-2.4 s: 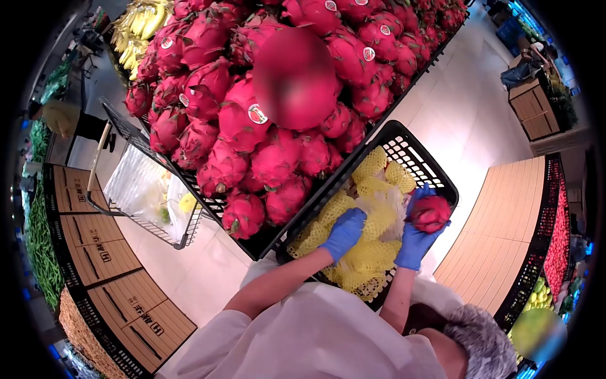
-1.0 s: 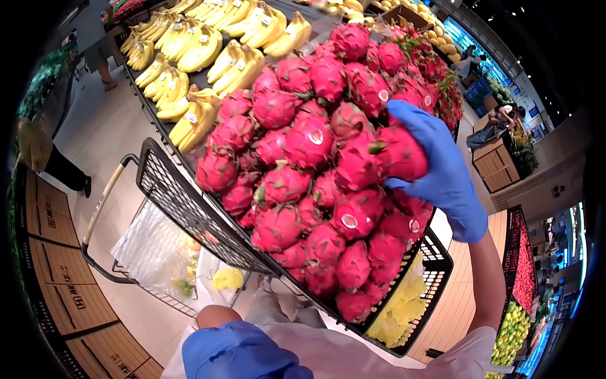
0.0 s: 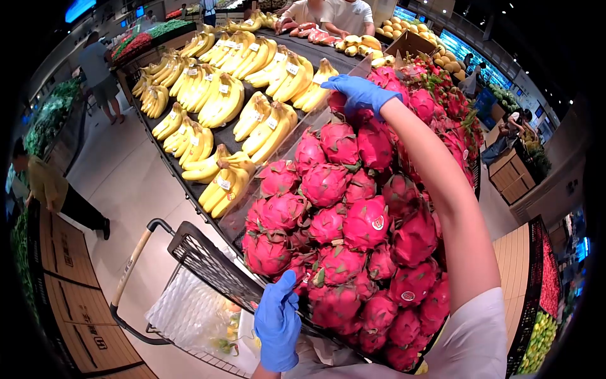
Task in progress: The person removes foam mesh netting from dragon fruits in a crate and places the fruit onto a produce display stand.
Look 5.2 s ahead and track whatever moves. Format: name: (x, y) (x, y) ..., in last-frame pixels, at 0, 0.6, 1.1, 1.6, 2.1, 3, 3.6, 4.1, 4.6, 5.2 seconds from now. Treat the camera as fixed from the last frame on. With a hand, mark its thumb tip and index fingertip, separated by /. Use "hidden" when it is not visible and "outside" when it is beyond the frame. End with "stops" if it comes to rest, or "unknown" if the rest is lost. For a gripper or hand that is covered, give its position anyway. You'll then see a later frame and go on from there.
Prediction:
bunch of yellow foam nets: (441, 342) (441, 342) (441, 342) (441, 342) (441, 342) (440, 349) (426, 352) stops
left hand: (287, 294)/(292, 274) (422, 306)/(440, 288) outside (463, 363)/(468, 351) (467, 362)/(467, 360) (444, 306)/(449, 288) (423, 323)/(422, 320) (455, 314)/(454, 311) (451, 320)/(450, 319) (439, 296)/(445, 282)
right hand: (351, 110)/(326, 93) (512, 217)/(477, 187) (475, 358)/(483, 345) (482, 347)/(473, 336) (482, 345)/(477, 334) (436, 326)/(431, 324) (462, 294)/(458, 297) (471, 301)/(457, 298) (459, 309)/(451, 309) (429, 306)/(430, 302)

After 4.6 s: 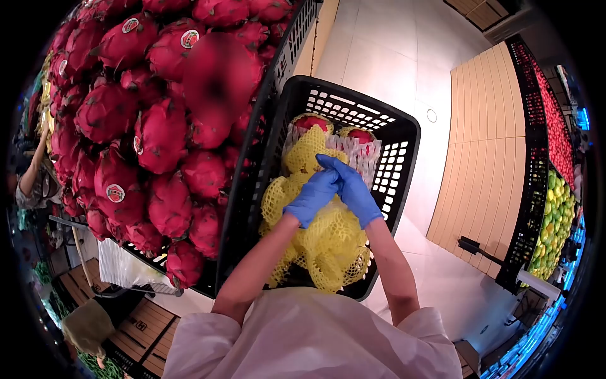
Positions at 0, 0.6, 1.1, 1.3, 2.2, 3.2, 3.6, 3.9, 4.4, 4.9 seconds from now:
red dragon fruit: (311, 124) (311, 124) (311, 124) (308, 120) (318, 122) (391, 200) (430, 244) (405, 309) hidden hidden
yellow foam net sleeve: (312, 117) (312, 117) (312, 117) (302, 108) (307, 113) (358, 188) (339, 210) hidden hidden hidden
left hand: (341, 182)/(341, 181) (317, 141)/(315, 117) (318, 173)/(312, 170) (312, 177)/(308, 179) (316, 178)/(310, 172) (326, 147)/(332, 155) (340, 184)/(325, 148) (369, 231)/(380, 155) unknown
right hand: (337, 162)/(322, 163) (318, 158)/(322, 151) (314, 132)/(330, 121) (313, 134)/(315, 114) (310, 140)/(319, 109) (378, 198)/(392, 175) (455, 244)/(447, 211) (451, 285)/(462, 232) (152, 318)/(45, 317) unknown

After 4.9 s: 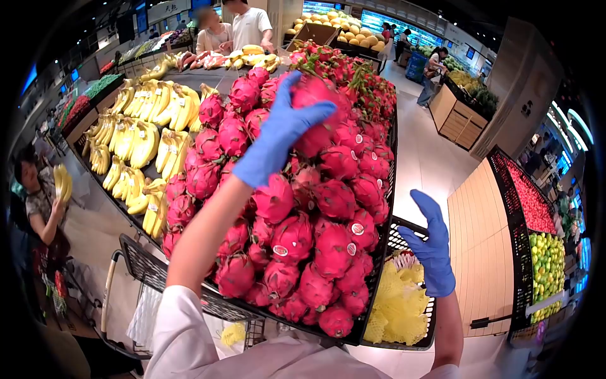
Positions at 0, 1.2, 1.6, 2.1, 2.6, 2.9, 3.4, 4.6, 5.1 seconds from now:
red dragon fruit: hidden hidden hidden (401, 263) (399, 266) (398, 267) (413, 252) (427, 255) (437, 249)
bunch of yellow foam nets: (398, 305) (398, 305) (398, 305) (395, 315) stops
white perforated packing paper: (402, 266) (402, 266) (397, 278) (390, 294) (396, 293) (403, 286) (428, 263) hidden hidden
left hand: (333, 109)/(300, 76) (408, 119)/(411, 123) (455, 252)/(448, 254) (397, 253)/(395, 251) (389, 268)/(397, 256) (391, 265)/(397, 257) (406, 264)/(410, 242) (420, 252)/(417, 246) (442, 274)/(432, 224)
right hand: (399, 229)/(415, 196) (464, 259)/(460, 257) (413, 257)/(416, 249) (389, 297)/(389, 297) (392, 295)/(390, 294) (403, 289)/(403, 288) (433, 264)/(438, 256) (438, 250)/(430, 253) (450, 244)/(448, 238)

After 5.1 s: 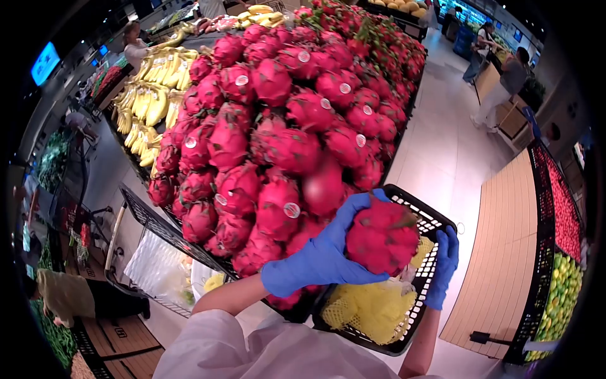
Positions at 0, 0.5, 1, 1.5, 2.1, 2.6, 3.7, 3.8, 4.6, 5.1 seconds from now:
red dragon fruit: (382, 237) (269, 198) (158, 118) (204, 101) stops
yellow foam net sleeve: (424, 248) (424, 248) (424, 248) (424, 248) (424, 248) (424, 248) (424, 248) (404, 231) (408, 237) (418, 237)
left hand: (383, 278)/(379, 196) (223, 235)/(201, 162) (138, 138)/(134, 103) (197, 116)/(179, 92) (154, 155)/(174, 133) (422, 268)/(421, 247) (399, 263)/(398, 252) (398, 262)/(398, 251) (399, 255)/(396, 244) (420, 242)/(418, 228)
right hand: (445, 236)/(448, 227) (260, 217)/(306, 180) (177, 170)/(198, 118) (225, 176)/(231, 163) (420, 302)/(419, 298) (359, 299)/(368, 284) (416, 243)/(422, 240) (410, 238)/(424, 229) (405, 243)/(424, 236) (407, 256)/(436, 236)

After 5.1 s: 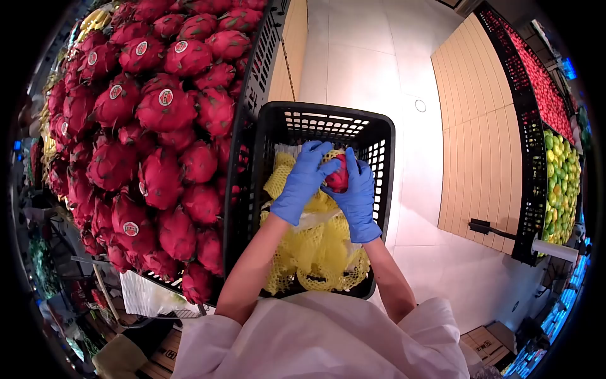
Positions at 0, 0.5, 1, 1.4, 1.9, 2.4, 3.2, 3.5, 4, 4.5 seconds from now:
red dragon fruit: (338, 173) (347, 193) (385, 181) (357, 190) (72, 280) (41, 237) (45, 201) (28, 180) (40, 146) hidden
yellow foam net sleeve: (329, 157) (306, 177) (319, 179) hidden hidden hidden hidden hidden hidden hidden
left hand: (331, 165)/(325, 146) (299, 176)/(305, 181) (311, 178)/(318, 150) (370, 277)/(330, 169) (59, 296)/(63, 254) (39, 235)/(40, 222) (44, 200)/(45, 186) (23, 180)/(31, 163) (35, 141)/(39, 141) unknown
right hand: (323, 188)/(353, 149) (341, 203)/(363, 175) (417, 189)/(385, 166) (394, 237)/(382, 191) (80, 340)/(72, 264) (71, 265)/(75, 251) (72, 249)/(78, 242) (68, 246)/(73, 239) (76, 245)/(81, 238) (278, 283)/(277, 255)

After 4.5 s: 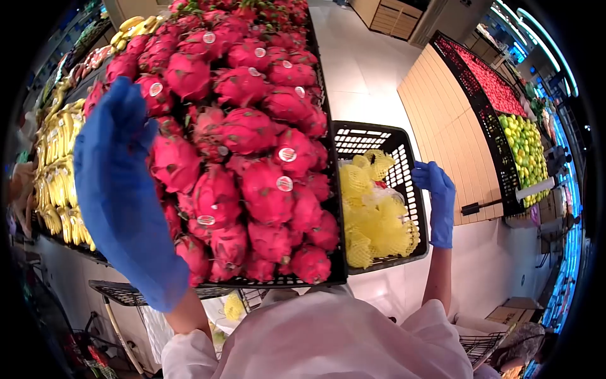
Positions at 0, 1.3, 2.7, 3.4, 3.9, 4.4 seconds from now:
red dragon fruit: hidden (374, 183) (389, 179) (422, 160) (428, 148) (410, 142)
yellow foam net sleeve: hidden hidden (370, 161) (374, 174) (408, 161) hidden
left hand: (90, 145)/(108, 96) (367, 195)/(359, 181) (382, 172)/(381, 156) (356, 177)/(354, 171) (399, 140)/(394, 127) (434, 145)/(391, 118)
right hand: (434, 163)/(419, 165) (377, 180)/(378, 173) (382, 185)/(388, 173) (435, 160)/(421, 155) (446, 148)/(423, 142) (465, 148)/(434, 125)

